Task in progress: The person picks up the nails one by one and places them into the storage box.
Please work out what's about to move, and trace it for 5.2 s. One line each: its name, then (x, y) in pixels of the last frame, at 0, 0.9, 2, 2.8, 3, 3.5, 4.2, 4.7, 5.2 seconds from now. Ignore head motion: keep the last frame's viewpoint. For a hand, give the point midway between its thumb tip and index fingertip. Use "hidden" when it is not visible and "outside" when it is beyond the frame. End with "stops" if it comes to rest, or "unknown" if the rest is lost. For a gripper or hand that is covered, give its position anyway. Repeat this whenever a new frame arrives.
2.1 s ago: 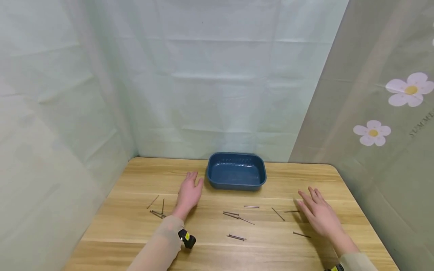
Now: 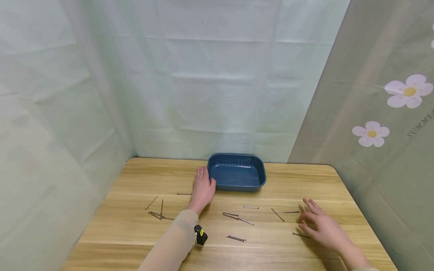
dark metal nail: (301, 235) (299, 235) (298, 234) (299, 234) (297, 232) (293, 224) (278, 204) (268, 196) (257, 190)
right hand: (291, 224) (294, 237) (295, 237) (296, 237) (296, 235) (291, 228) (276, 210) (265, 201) (252, 195)

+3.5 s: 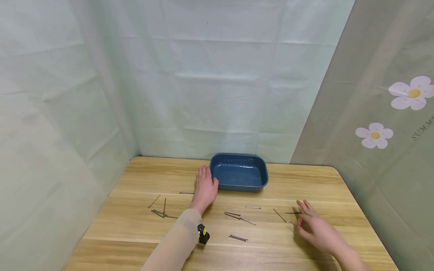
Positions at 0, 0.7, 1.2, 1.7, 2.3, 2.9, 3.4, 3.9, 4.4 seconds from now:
dark metal nail: (295, 224) (280, 204) (270, 196) (258, 190) (242, 177) (225, 176) (222, 177) stops
right hand: (293, 228) (278, 210) (266, 201) (254, 195) (238, 180) (221, 178) (217, 177) stops

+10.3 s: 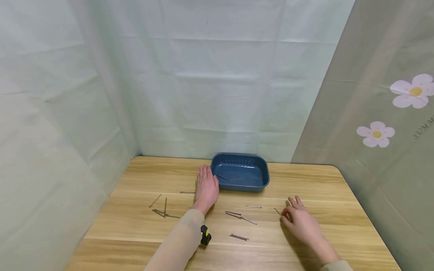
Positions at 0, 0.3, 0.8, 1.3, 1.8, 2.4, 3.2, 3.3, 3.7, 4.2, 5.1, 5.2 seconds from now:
dark metal nail: (280, 214) (280, 214) (279, 215) (278, 214) (278, 215) (278, 214) (277, 213) (277, 212) (276, 206) (275, 203) (272, 199) (271, 199)
right hand: (276, 218) (276, 219) (276, 220) (276, 220) (277, 221) (276, 219) (276, 216) (275, 214) (275, 211) (274, 208) (270, 205) (270, 204)

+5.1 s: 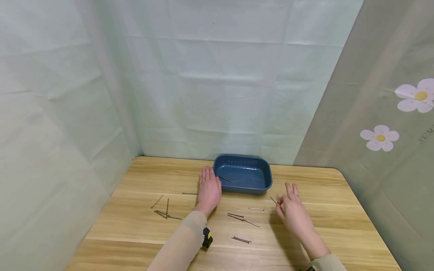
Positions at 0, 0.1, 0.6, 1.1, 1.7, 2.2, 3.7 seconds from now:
dark metal nail: (275, 202) (274, 201) (270, 198) (265, 194) (257, 190) (249, 186) hidden
right hand: (273, 207) (272, 206) (268, 203) (262, 197) (253, 193) (247, 191) unknown

